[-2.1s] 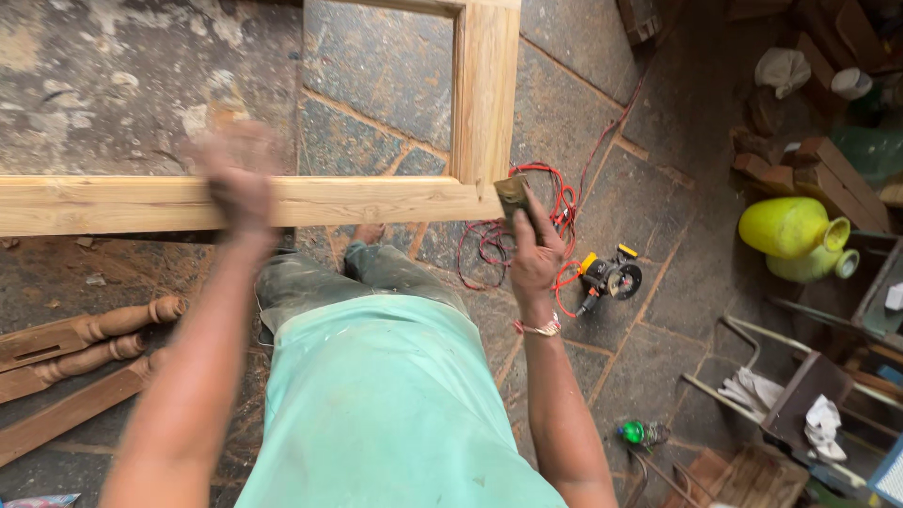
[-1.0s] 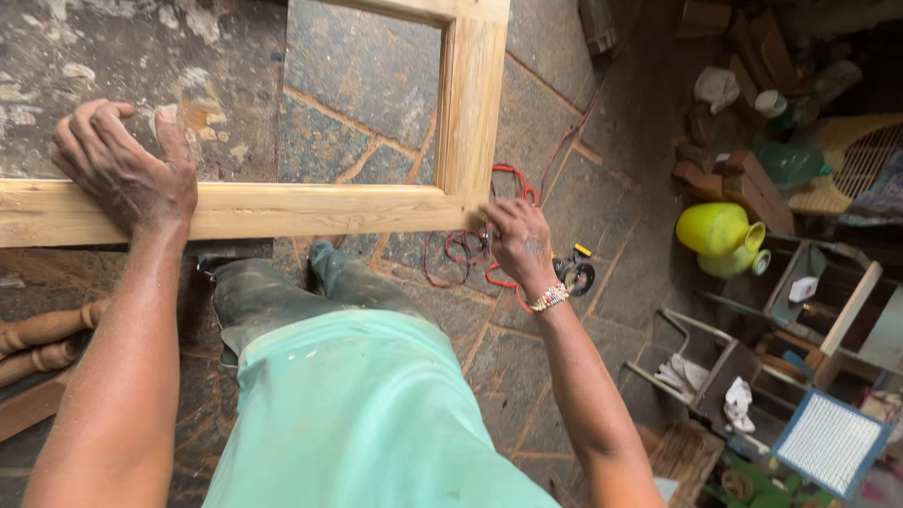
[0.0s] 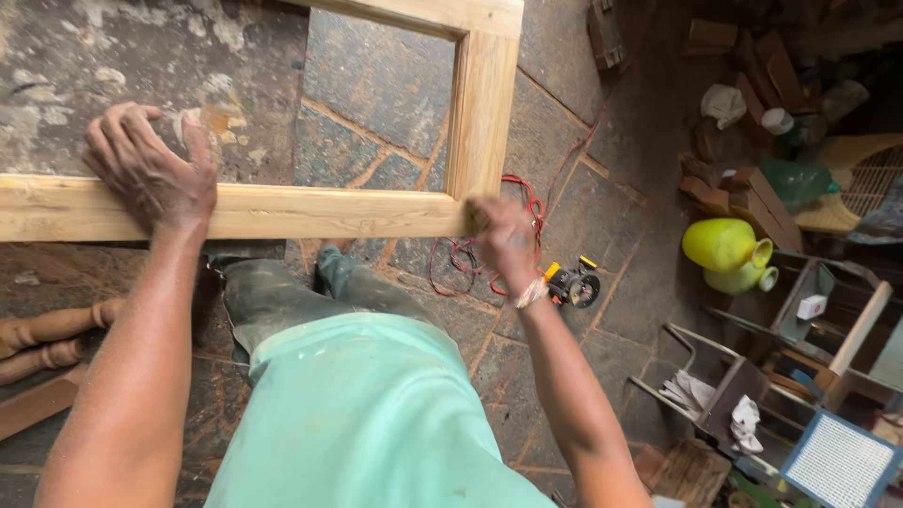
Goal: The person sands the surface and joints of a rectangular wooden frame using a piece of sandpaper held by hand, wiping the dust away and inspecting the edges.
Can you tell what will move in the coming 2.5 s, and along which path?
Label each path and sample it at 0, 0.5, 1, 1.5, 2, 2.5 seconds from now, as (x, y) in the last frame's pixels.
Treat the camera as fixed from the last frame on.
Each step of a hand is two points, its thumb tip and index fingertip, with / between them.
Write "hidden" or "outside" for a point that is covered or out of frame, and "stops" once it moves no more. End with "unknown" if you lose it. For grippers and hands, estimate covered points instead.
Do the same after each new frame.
small flat scraper with putty: (473, 214) (503, 130) (481, 76) (514, 47) (498, 109) (481, 172)
left hand: (177, 137)/(156, 128) (183, 131)/(158, 127) (181, 119)/(154, 126) (189, 126)/(158, 132) (193, 130)/(163, 136) (206, 131)/(174, 136)
right hand: (481, 220)/(470, 202) (516, 141)/(510, 108) (499, 87)/(476, 55) (526, 39)/(498, 37) (523, 39)/(497, 33) (488, 178)/(483, 150)

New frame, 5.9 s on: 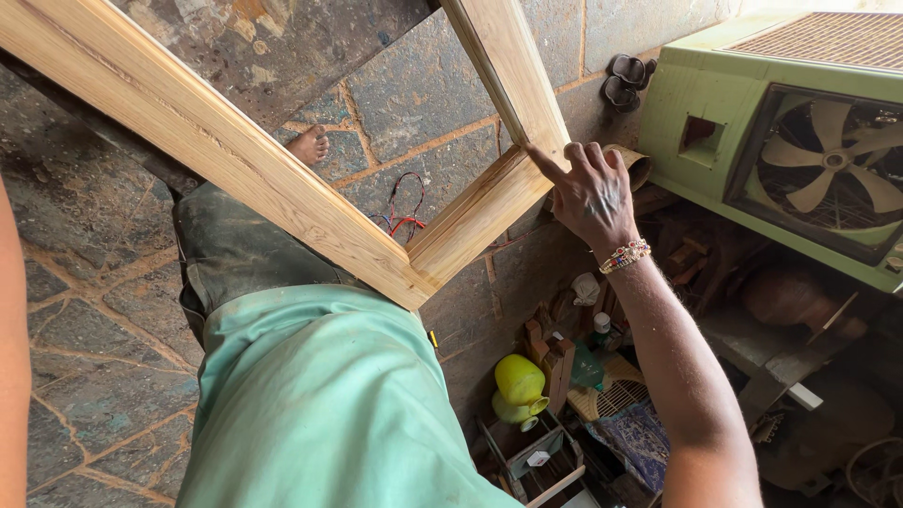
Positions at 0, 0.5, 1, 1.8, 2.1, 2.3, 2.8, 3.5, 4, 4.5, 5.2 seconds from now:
small flat scraper with putty: hidden hidden hidden hidden hidden hidden hidden hidden (416, 132) (434, 160) hidden
right hand: (566, 179)/(530, 144) (570, 172)/(528, 136) (537, 157)/(516, 131) (533, 156)/(512, 120) (550, 166)/(531, 135) (555, 163)/(526, 132) (567, 174)/(534, 135) (504, 218)/(534, 165) (476, 201)/(491, 159) (478, 189)/(482, 146) (471, 226)/(476, 188)

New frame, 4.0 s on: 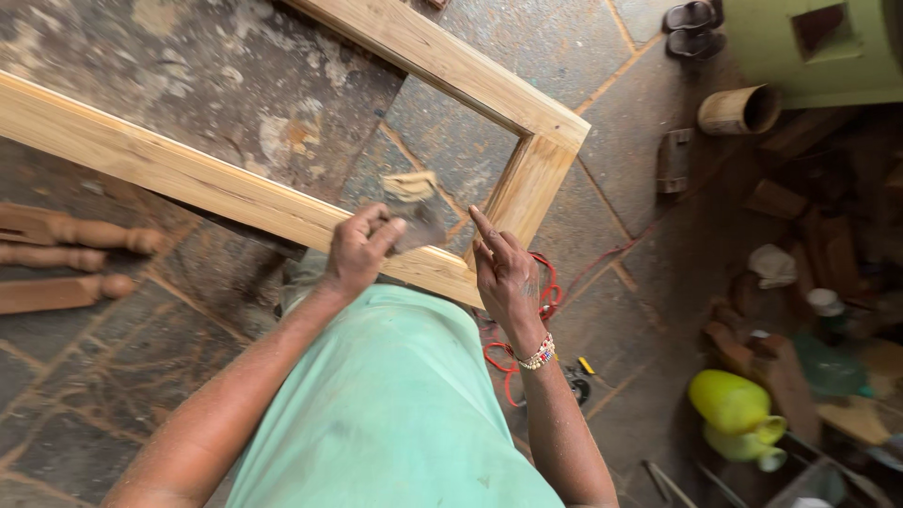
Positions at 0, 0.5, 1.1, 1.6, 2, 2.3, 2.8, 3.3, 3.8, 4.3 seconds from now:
small flat scraper with putty: (412, 209) (434, 224) hidden hidden hidden hidden hidden hidden hidden (230, 62)
left hand: (397, 218)/(389, 234) (417, 230)/(407, 241) (187, 86)/(153, 62) (143, 92)/(128, 106) unknown
right hand: (477, 244)/(473, 207) (474, 234)/(460, 200) (500, 263)/(490, 229) (497, 239)/(478, 217) (502, 247)/(478, 227) (488, 251)/(476, 228) (494, 263)/(478, 230) (488, 271)/(482, 234) (491, 247)/(490, 207) (472, 236)/(474, 198)

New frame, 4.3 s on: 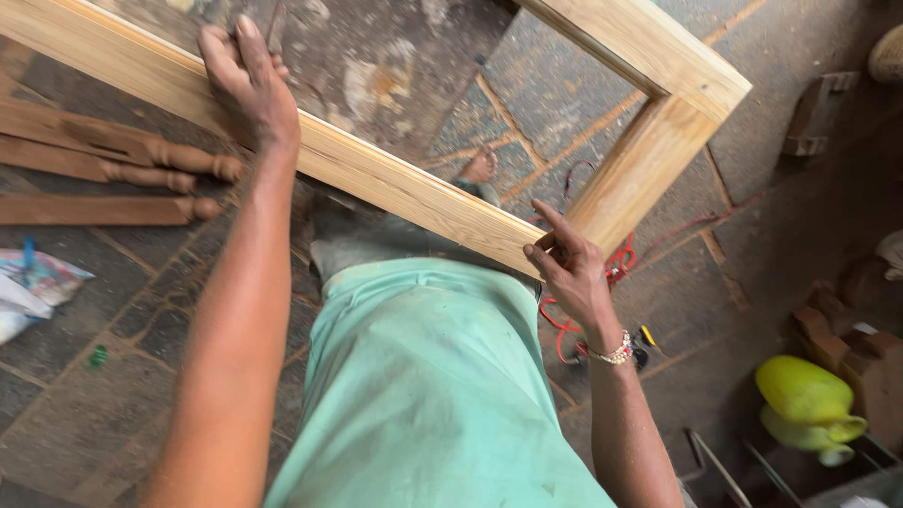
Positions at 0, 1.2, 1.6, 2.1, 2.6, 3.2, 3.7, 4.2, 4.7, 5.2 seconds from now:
small flat scraper with putty: (268, 25) (445, 171) (451, 166) (449, 157) (402, 130) (516, 194) (441, 167) (435, 146) (438, 161) (425, 157)
left hand: (240, 23)/(246, 43) (312, 55)/(318, 50) outside outside outside outside outside outside outside outside
right hand: (525, 250)/(536, 203) (421, 166)/(470, 178) (433, 162)/(464, 157) (438, 147)/(458, 135) (413, 137)/(422, 126) (508, 192)/(521, 190) (457, 154)/(466, 153) (428, 138)/(444, 140) (440, 146)/(446, 145) (433, 145)/(441, 149)

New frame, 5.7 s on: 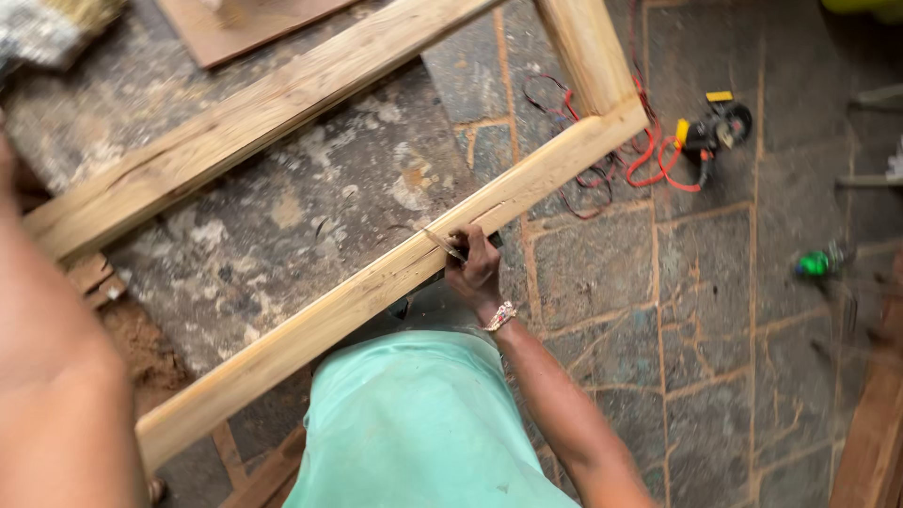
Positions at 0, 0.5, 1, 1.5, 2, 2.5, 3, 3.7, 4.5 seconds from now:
small flat scraper with putty: (449, 244) (492, 211) (518, 190) (539, 233) (828, 226) (866, 225) (794, 230) (513, 309) (503, 296)
wide paintbrush: (49, 31) (42, 50) (26, 180) (203, 447) (689, 263) (483, 386) (620, 282) (147, 222) (168, 104)
left hand: (70, 147)/(54, 155) (41, 143)/(14, 152) outside (129, 488)/(105, 475) (722, 297)/(739, 281) (453, 407)/(434, 412) (658, 295)/(651, 286) (190, 253)/(146, 241) (244, 149)/(215, 121)
right hand: (463, 234)/(470, 226) (481, 211)/(491, 205) (505, 200)/(510, 192) (526, 238)/(546, 220) (784, 231)/(842, 215) (824, 228)/(891, 222) (762, 243)/(812, 218) (510, 342)/(507, 256) (527, 313)/(502, 270)

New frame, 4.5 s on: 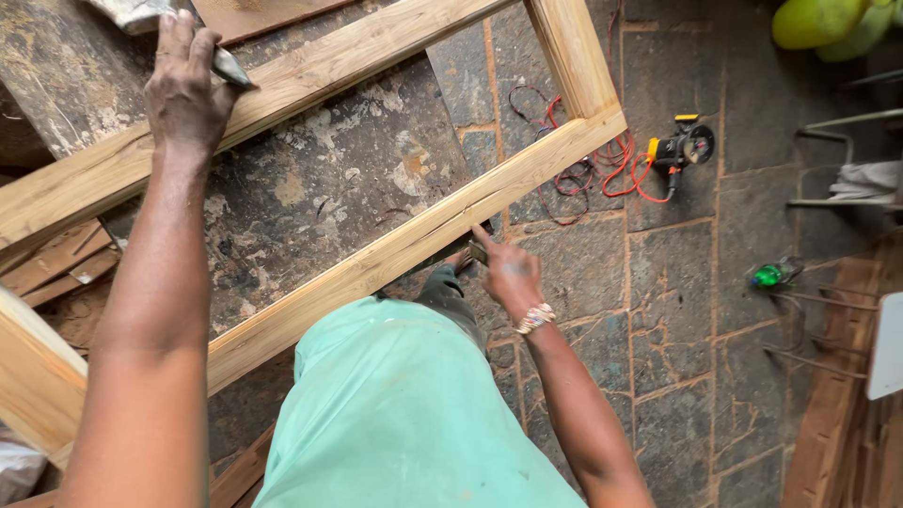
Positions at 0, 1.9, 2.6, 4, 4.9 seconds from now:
small flat scraper with putty: (478, 251) (441, 224) (433, 238) hidden (480, 211)
wide paintbrush: (158, 20) hidden hidden outside outside
left hand: (233, 76)/(206, 42) (189, 66)/(166, 76) (180, 84)/(167, 103) (167, 56)/(153, 64) (174, 67)/(158, 78)
right hand: (500, 268)/(478, 224) (443, 237)/(428, 216) (436, 241)/(416, 227) (515, 204)/(497, 194) (493, 224)/(467, 207)

